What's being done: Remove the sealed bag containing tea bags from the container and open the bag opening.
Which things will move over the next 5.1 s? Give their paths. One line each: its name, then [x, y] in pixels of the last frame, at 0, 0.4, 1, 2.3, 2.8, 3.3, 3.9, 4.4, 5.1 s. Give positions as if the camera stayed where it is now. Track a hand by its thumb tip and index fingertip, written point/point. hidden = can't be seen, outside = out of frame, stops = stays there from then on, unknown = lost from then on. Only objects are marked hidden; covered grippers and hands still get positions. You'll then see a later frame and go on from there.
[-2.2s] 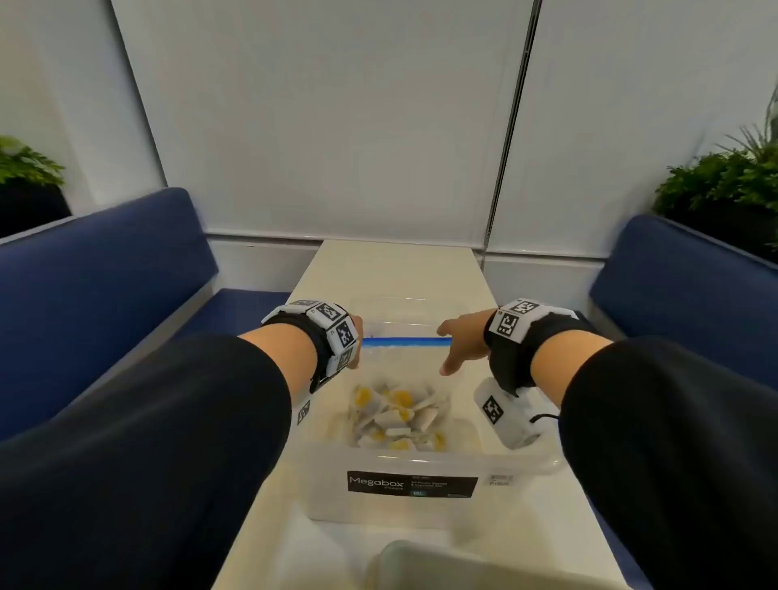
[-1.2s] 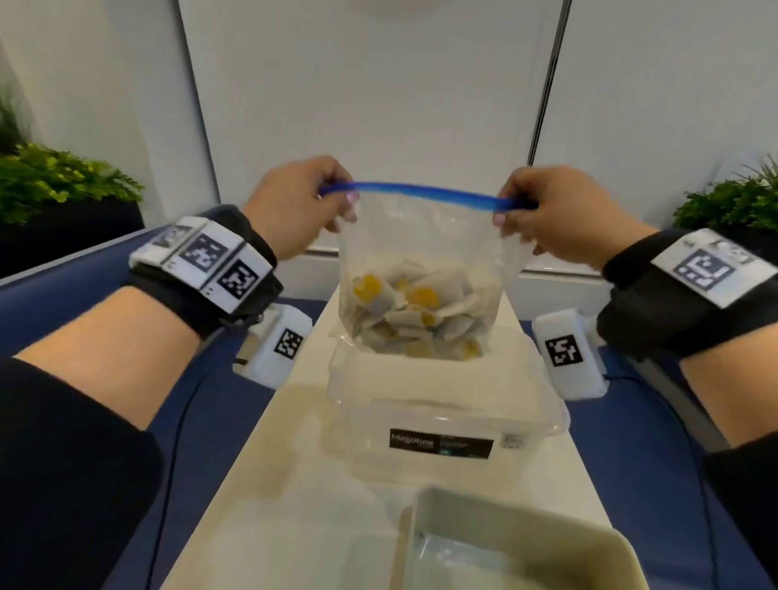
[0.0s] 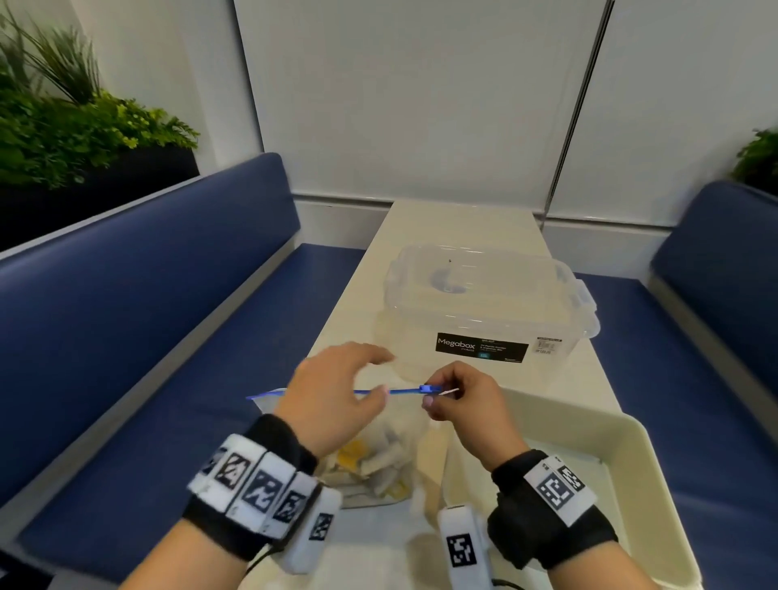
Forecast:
clear zip bag with blue seal: [365, 453] [385, 457] [354, 440] [362, 448] [364, 446] [340, 430] [335, 421] [344, 424] [340, 438]
left hand: [389, 383]/[396, 351] [435, 379]/[421, 375] [276, 373]/[270, 378] [366, 374]/[357, 387] [329, 375]/[344, 385] [292, 366]/[325, 359] [288, 384]/[319, 413] [307, 418]/[330, 423] [317, 432]/[308, 429]
right hand: [429, 402]/[430, 393] [427, 390]/[433, 393] [439, 376]/[440, 380] [376, 383]/[381, 383] [396, 385]/[385, 389] [366, 409]/[352, 417] [379, 390]/[354, 389] [384, 406]/[357, 401] [363, 416]/[387, 391]

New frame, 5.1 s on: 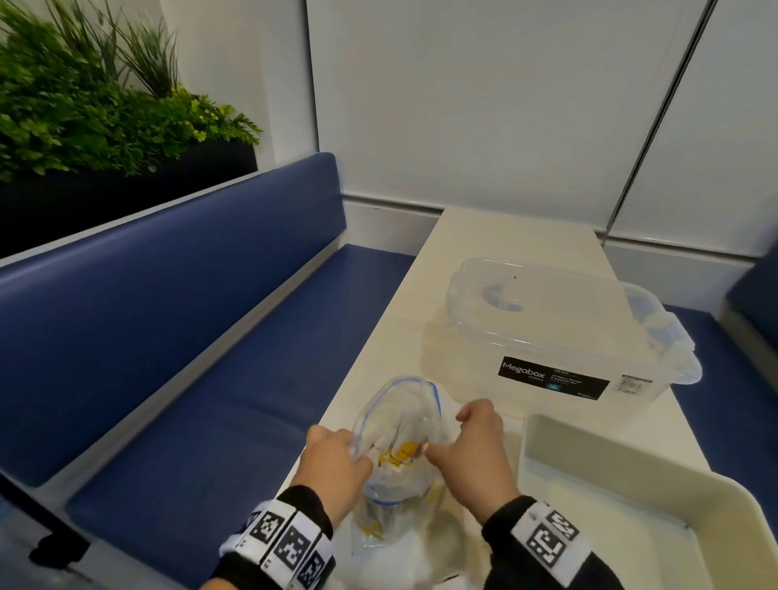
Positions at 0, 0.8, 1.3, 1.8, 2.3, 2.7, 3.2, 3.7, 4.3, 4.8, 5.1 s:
clear zip bag with blue seal: [396, 462] [392, 460] [394, 468] [387, 471] [364, 456] [365, 460] [372, 463] [375, 473] [365, 483] [373, 472] [369, 475]
left hand: [370, 450]/[360, 446] [343, 440]/[364, 406] [388, 401]/[389, 390] [372, 404]/[364, 427] [325, 413]/[332, 395] [314, 461]/[332, 436] [330, 425]/[325, 396] [358, 415]/[367, 423] [317, 439]/[334, 431] [336, 448]/[335, 480] [327, 450]/[343, 459]
right hand: [424, 442]/[452, 417] [462, 430]/[422, 405] [425, 417]/[426, 397] [424, 423]/[428, 420] [398, 421]/[424, 441] [402, 423]/[411, 412] [402, 406]/[397, 417] [413, 411]/[403, 405] [405, 426]/[389, 436] [417, 418]/[381, 429] [398, 446]/[397, 455]

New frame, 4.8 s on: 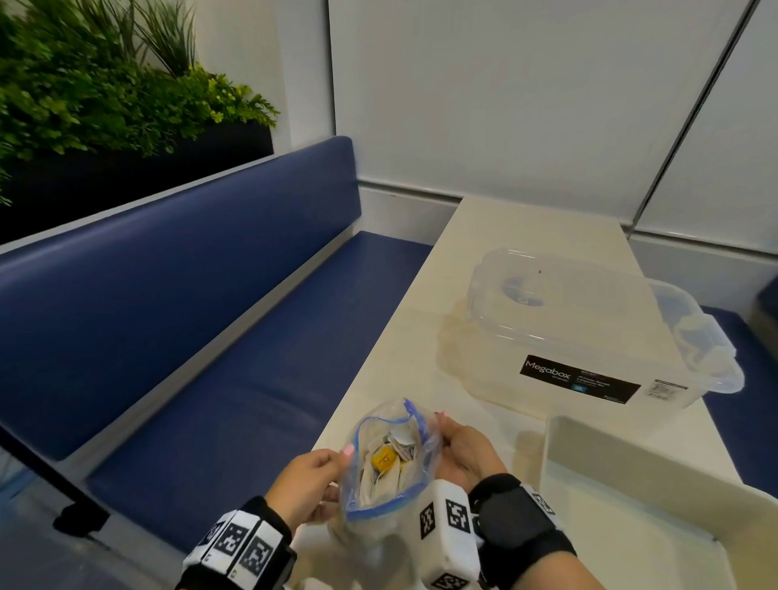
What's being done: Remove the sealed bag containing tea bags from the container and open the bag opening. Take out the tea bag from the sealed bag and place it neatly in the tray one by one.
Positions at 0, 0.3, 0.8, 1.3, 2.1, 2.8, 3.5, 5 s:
clear zip bag with blue seal: [389, 468] [385, 470] [382, 469] [391, 478] [411, 464] [426, 464] [420, 473] [470, 486]
tea bag with yellow tag: hidden hidden hidden hidden hidden hidden [434, 444] [476, 429]
left hand: [352, 442]/[351, 475] [343, 444]/[359, 453] [330, 452]/[357, 452] [366, 439]/[353, 414] [404, 485]/[419, 406] [407, 441]/[430, 412] [408, 464]/[424, 422] [477, 436]/[469, 416]
right hand: [435, 415]/[398, 424] [415, 443]/[414, 451] [442, 460]/[424, 460] [431, 472]/[450, 448] [412, 475]/[447, 412] [445, 466]/[468, 426] [429, 444]/[439, 455] [478, 418]/[483, 419]

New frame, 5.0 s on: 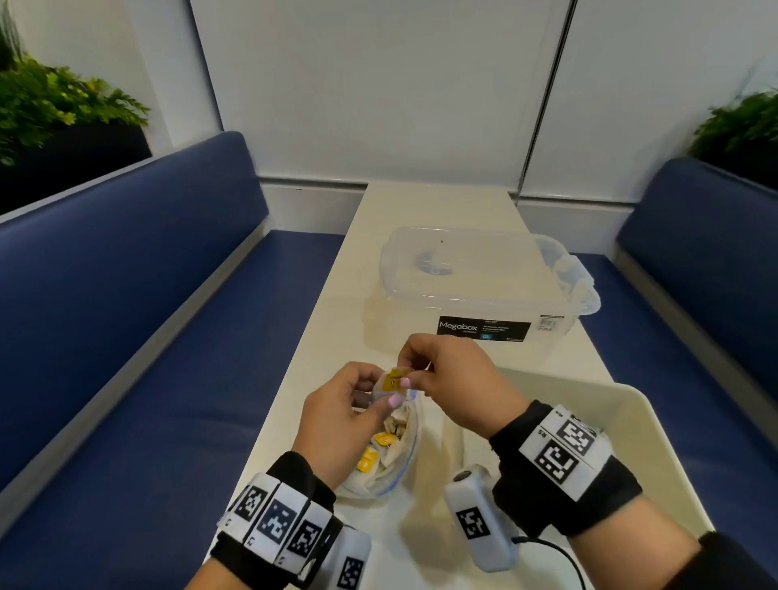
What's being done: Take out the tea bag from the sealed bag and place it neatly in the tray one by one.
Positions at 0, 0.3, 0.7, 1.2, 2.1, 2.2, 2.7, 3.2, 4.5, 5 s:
tea bag with yellow tag: [391, 384] [461, 379] [535, 382] [507, 404] [485, 407] [486, 408] [501, 409] stops
tea bag with yellow tag: hidden hidden hidden hidden hidden hidden hidden [381, 416] [472, 371] [495, 411]
left hand: [400, 395]/[390, 378] [453, 391]/[447, 383] [484, 438]/[459, 410] [469, 467]/[457, 443] [483, 466]/[455, 436] [479, 456]/[454, 434] [397, 443]/[393, 438] [356, 391]/[360, 394] [465, 365]/[464, 367] [481, 466]/[469, 446]
right hand: [399, 378]/[402, 377] [445, 366]/[446, 368] [512, 370]/[508, 370] [498, 384]/[493, 391] [488, 389]/[482, 391] [487, 389]/[482, 389] [475, 375]/[480, 373] [455, 382]/[450, 376] [458, 359]/[464, 359] [494, 392]/[489, 395]

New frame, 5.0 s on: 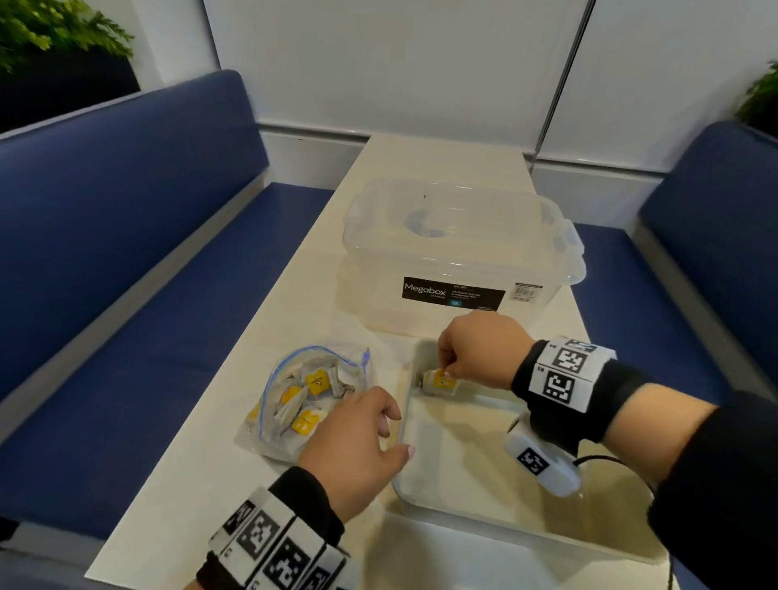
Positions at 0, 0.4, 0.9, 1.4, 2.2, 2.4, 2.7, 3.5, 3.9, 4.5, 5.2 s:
tea bag with yellow tag: hidden hidden hidden hidden [350, 382] [368, 367] [368, 342] [404, 345] [443, 390] [427, 397] [427, 395]
left hand: [415, 440]/[403, 418] [416, 449]/[403, 432] [420, 448]/[402, 430] [314, 389]/[300, 375] [354, 357]/[377, 364] [343, 339]/[378, 345] [369, 343]/[366, 329] [397, 394]/[380, 361] [408, 458]/[404, 423] [408, 459]/[405, 426] [307, 368]/[324, 355]
right hand: [447, 363]/[442, 365] [442, 364]/[441, 366] [440, 365]/[438, 367] [430, 366]/[440, 363] [358, 352]/[341, 346] [369, 336]/[367, 337] [381, 322]/[389, 325] [413, 335]/[416, 330] [446, 377]/[442, 374] [434, 381]/[429, 382] [430, 362]/[439, 358]

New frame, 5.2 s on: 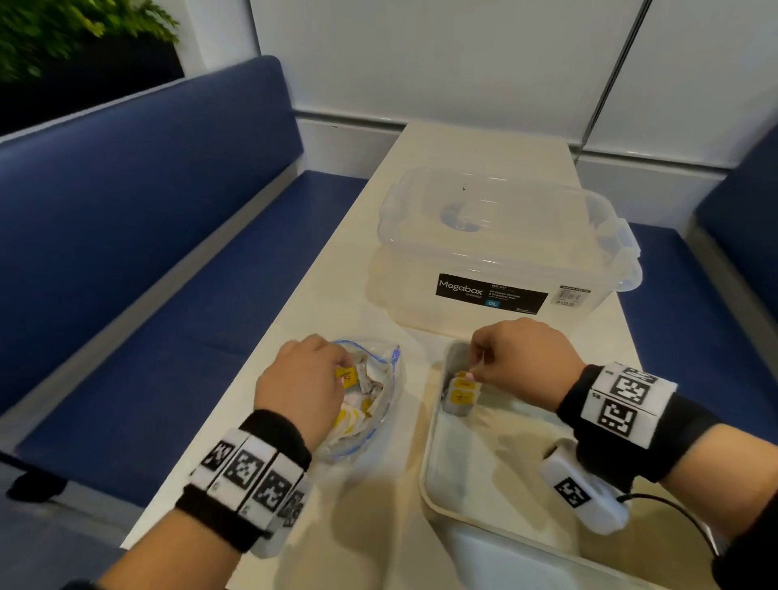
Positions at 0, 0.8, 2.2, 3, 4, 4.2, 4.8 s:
tea bag with yellow tag: [348, 378] [351, 376] [466, 391] [457, 407] [462, 415] stops
tea bag with yellow tag: hidden hidden hidden hidden hidden [347, 378] [419, 368]
left hand: [337, 362]/[354, 350] [344, 348]/[356, 357] [398, 406]/[402, 381] [373, 411]/[377, 390] [331, 378]/[337, 385] [343, 357]/[351, 368] [384, 331]/[421, 347]
right hand: [464, 365]/[474, 361] [440, 361]/[447, 359] [473, 373]/[478, 372] [467, 391]/[472, 393] [458, 377]/[475, 382] [436, 362]/[429, 359] [424, 350]/[418, 344]

